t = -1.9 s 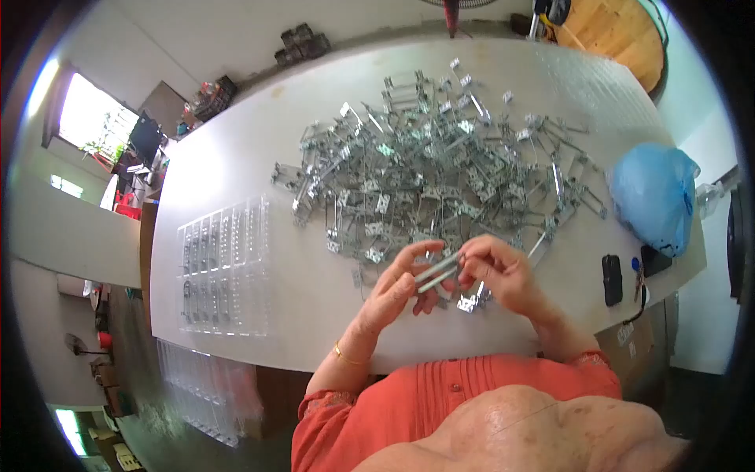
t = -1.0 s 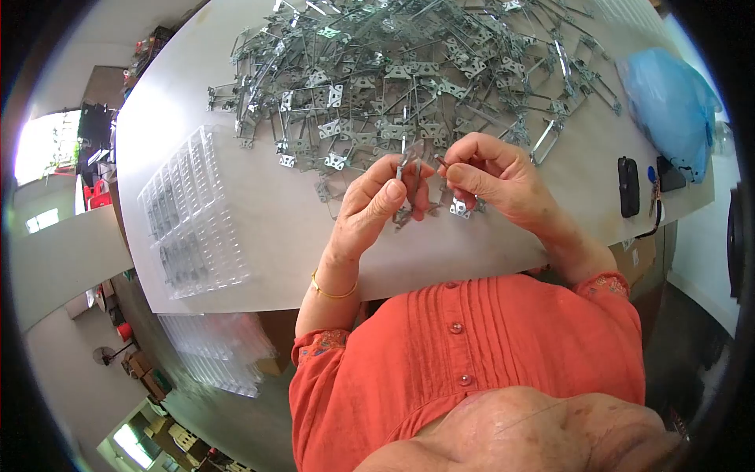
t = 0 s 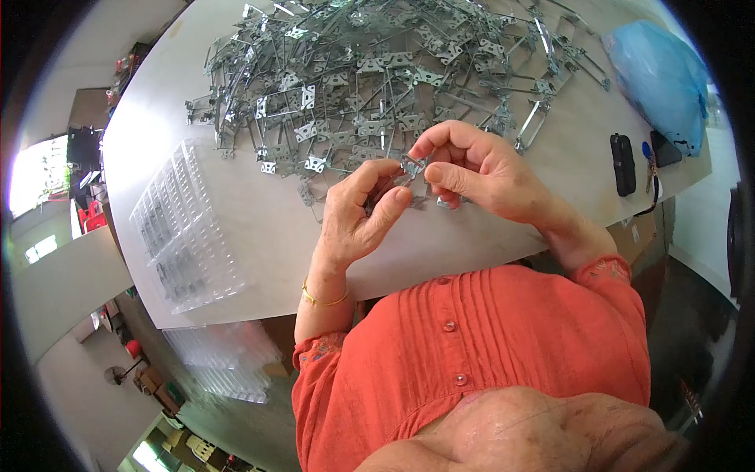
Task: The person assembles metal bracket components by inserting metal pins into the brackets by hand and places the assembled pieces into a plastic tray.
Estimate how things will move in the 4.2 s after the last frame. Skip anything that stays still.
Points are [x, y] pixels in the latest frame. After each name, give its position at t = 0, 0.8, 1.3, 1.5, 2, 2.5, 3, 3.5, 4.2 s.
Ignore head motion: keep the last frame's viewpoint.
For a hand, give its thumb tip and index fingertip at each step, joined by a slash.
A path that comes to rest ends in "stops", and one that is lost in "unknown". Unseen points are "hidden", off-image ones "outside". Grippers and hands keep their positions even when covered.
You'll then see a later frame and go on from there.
metal bracket with two rods: [399, 179] [409, 189] [379, 189] [381, 187] [388, 177] [413, 199] [381, 191] [395, 177] [397, 193]
small dark metal pin: [419, 163] [419, 174] [419, 152] [414, 153] [417, 157] [425, 168] [427, 155] [414, 167] [422, 189]
left hand: [410, 190]/[398, 172] [420, 202]/[410, 176] [362, 169]/[399, 173] [366, 173]/[400, 173] [385, 184]/[398, 179] [418, 212]/[416, 198] [363, 175]/[400, 175] [394, 185]/[404, 175] [406, 215]/[399, 186]
right hand: [430, 172]/[418, 157] [430, 168]/[430, 166] [434, 159]/[422, 157] [431, 163]/[417, 159] [433, 161]/[417, 155] [431, 164]/[431, 178] [439, 160]/[434, 158] [429, 175]/[421, 178] [427, 180]/[423, 186]

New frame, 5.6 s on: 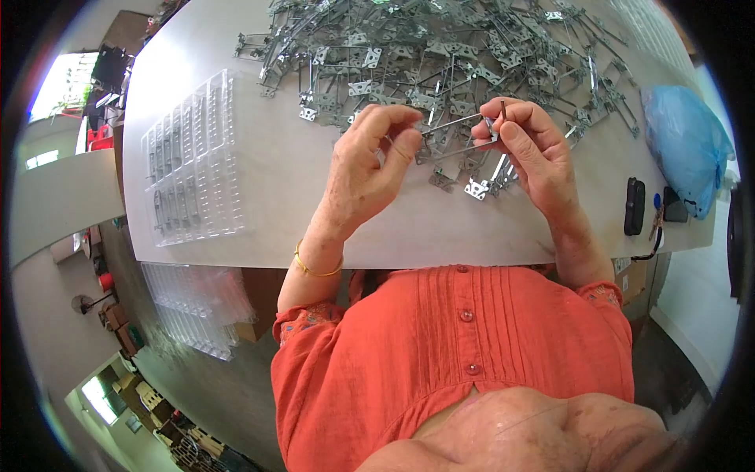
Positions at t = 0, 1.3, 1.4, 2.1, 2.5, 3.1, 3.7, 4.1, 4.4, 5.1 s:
metal bracket with two rods: [453, 136] [170, 146] [171, 146] [176, 140] [175, 140] [175, 138] [175, 136] [188, 133] stops
small dark metal pin: [503, 111] [476, 135] [474, 135] [473, 132] [472, 134] [471, 135] [471, 134] [485, 128] [509, 114] [499, 120]
left hand: [413, 133]/[418, 114] [167, 149]/[168, 153] [169, 147]/[169, 151] [178, 143]/[178, 147] [178, 149]/[180, 149] [175, 152]/[179, 150] [174, 152]/[178, 150] [176, 122]/[177, 125] [300, 127]/[292, 132] [340, 153]/[333, 166]
right hand: [508, 126]/[496, 119] [478, 146]/[471, 146] [475, 145]/[470, 146] [477, 142]/[472, 143] [476, 144]/[471, 143] [475, 143]/[469, 143] [474, 143]/[467, 145] [490, 142]/[480, 137] [512, 129]/[501, 125] [506, 135]/[495, 132]

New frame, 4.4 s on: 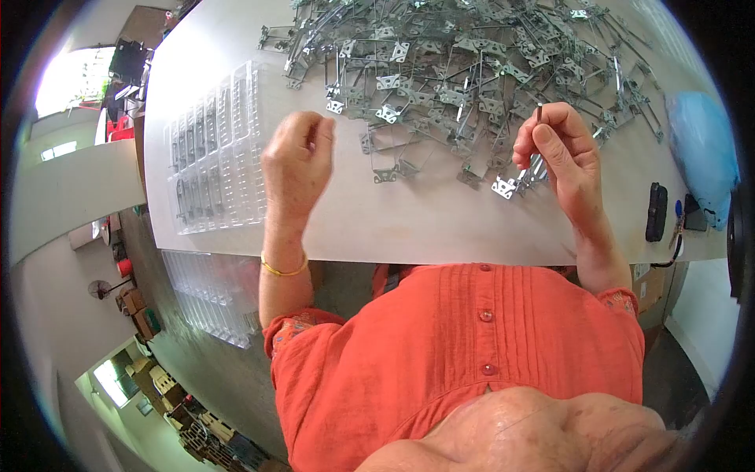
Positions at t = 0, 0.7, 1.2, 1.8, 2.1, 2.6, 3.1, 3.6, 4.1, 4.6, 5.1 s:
metal bracket with two rods: [381, 157] [367, 156] [436, 144] [459, 139] [465, 139] [464, 140] [474, 162] [451, 138] [460, 137] [463, 141] [468, 169]
small dark metal pin: [539, 114] [529, 120] [511, 121] [490, 125] [489, 126] [489, 130] [493, 139] [500, 129] [488, 134] [489, 133] [495, 135]
left hand: [328, 120]/[319, 124] [369, 147]/[361, 160] [418, 128]/[429, 139] [455, 129]/[465, 143] [461, 134]/[470, 144] [466, 154]/[467, 151] [477, 173]/[481, 168] [439, 125]/[456, 137] [455, 140]/[460, 150] [458, 151]/[459, 155] [470, 175]/[469, 177]
right hand: [542, 130]/[531, 125] [535, 135]/[524, 132] [521, 136]/[514, 134] [503, 140]/[497, 142] [502, 141]/[496, 142] [504, 142]/[497, 137] [502, 146]/[500, 153] [506, 141]/[503, 144] [498, 149]/[495, 152] [500, 148]/[496, 150] [504, 145]/[496, 153]

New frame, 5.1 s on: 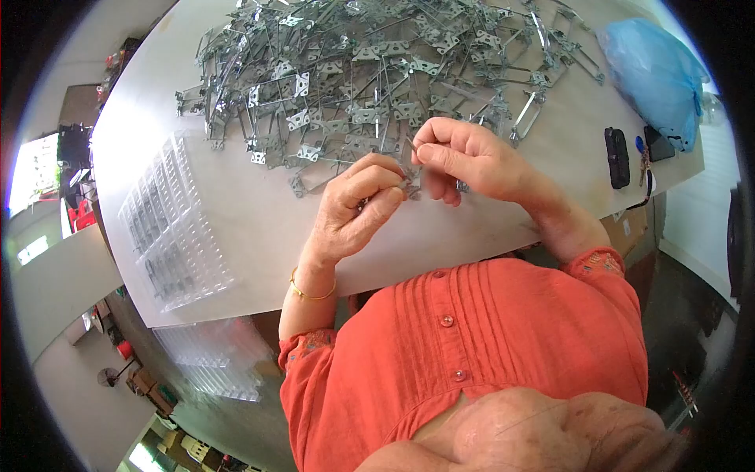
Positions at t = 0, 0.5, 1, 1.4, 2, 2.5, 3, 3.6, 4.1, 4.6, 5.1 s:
metal bracket with two rods: [395, 189] [376, 162] [384, 171] [378, 169] [391, 167] [370, 169] [346, 164] [383, 172] stops
small dark metal pin: [412, 145] [408, 156] [405, 157] [405, 158] [404, 168] [416, 129] [404, 153] [403, 154] stops
left hand: [397, 196]/[397, 197] [365, 165]/[381, 170] [389, 181]/[389, 179] [382, 175]/[381, 177] [388, 173]/[393, 180] [373, 213]/[370, 125] [331, 165]/[350, 124] [371, 166]/[398, 163] [380, 171]/[391, 162] [382, 174]/[385, 164] [379, 175]/[384, 167]
right hand: [424, 154]/[419, 163] [420, 162]/[418, 168] [417, 161]/[412, 170] [419, 164]/[418, 172] [421, 172]/[415, 168] [430, 141]/[420, 139] [417, 164]/[410, 160] [421, 165]/[414, 167] stops

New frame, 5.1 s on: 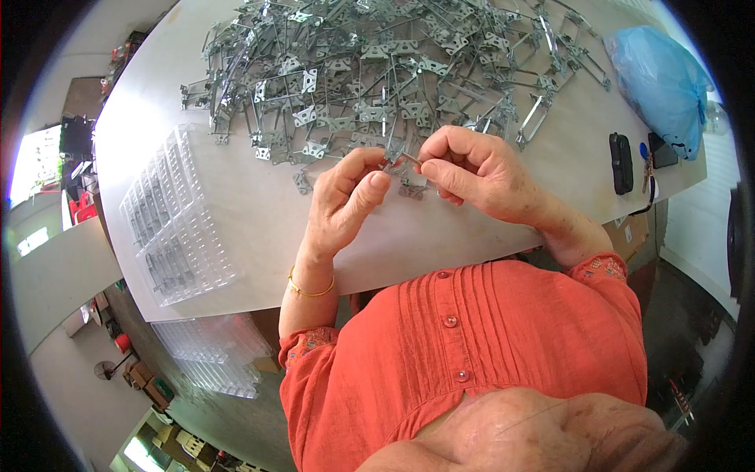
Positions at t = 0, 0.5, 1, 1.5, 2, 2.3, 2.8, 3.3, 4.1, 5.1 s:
metal bracket with two rods: [389, 166] [377, 182] [389, 168] [394, 168] [405, 182] [397, 176] [376, 178] [399, 168] [380, 179] [395, 185]
small dark metal pin: [412, 159] [414, 153] [413, 156] [410, 155] [416, 163] [435, 119] [412, 150] [413, 151] [427, 136] [419, 185]
left hand: [386, 174]/[391, 166] [363, 159]/[398, 170] [381, 165]/[398, 168] [399, 180]/[394, 170] [417, 198]/[409, 175] [392, 178]/[404, 174] [363, 161]/[395, 164] [394, 182]/[401, 175] [372, 168]/[398, 170] [405, 197]/[395, 172]
right hand: [429, 169]/[424, 171] [431, 163]/[425, 167] [429, 165]/[426, 171] [430, 161]/[423, 156] [427, 164]/[424, 158] [445, 135]/[436, 136] [427, 157]/[418, 161] [430, 156]/[418, 156] [440, 144]/[435, 147] [429, 178]/[427, 191]

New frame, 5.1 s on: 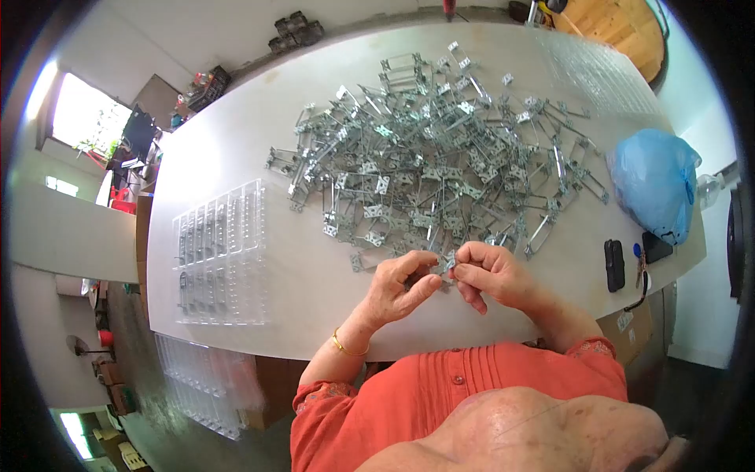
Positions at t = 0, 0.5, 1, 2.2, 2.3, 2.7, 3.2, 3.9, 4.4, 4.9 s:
metal bracket with two rods: [434, 270] [430, 262] [443, 270] [433, 250] [438, 254] [444, 268] [424, 276] [232, 273] [220, 291] [222, 291]
small dark metal pin: [451, 271] [459, 252] [457, 251] [474, 220] [473, 222] [468, 232] [454, 245] [396, 333] [392, 341] [393, 340]
left hand: [440, 279]/[435, 263] [436, 273]/[428, 256] [448, 283]/[432, 257] [406, 249]/[407, 240] [415, 255]/[415, 246] [422, 284]/[419, 277] [406, 305]/[406, 296] [230, 291]/[229, 288] [218, 302]/[219, 300] [222, 301]/[223, 299]
right hand: [458, 267]/[456, 276] [467, 259]/[464, 261] [465, 257]/[462, 253] [478, 233]/[472, 230] [478, 234]/[472, 230] [471, 240]/[464, 238] [457, 252]/[451, 254] [403, 337]/[400, 337] [398, 344]/[398, 346] [398, 342]/[398, 345]

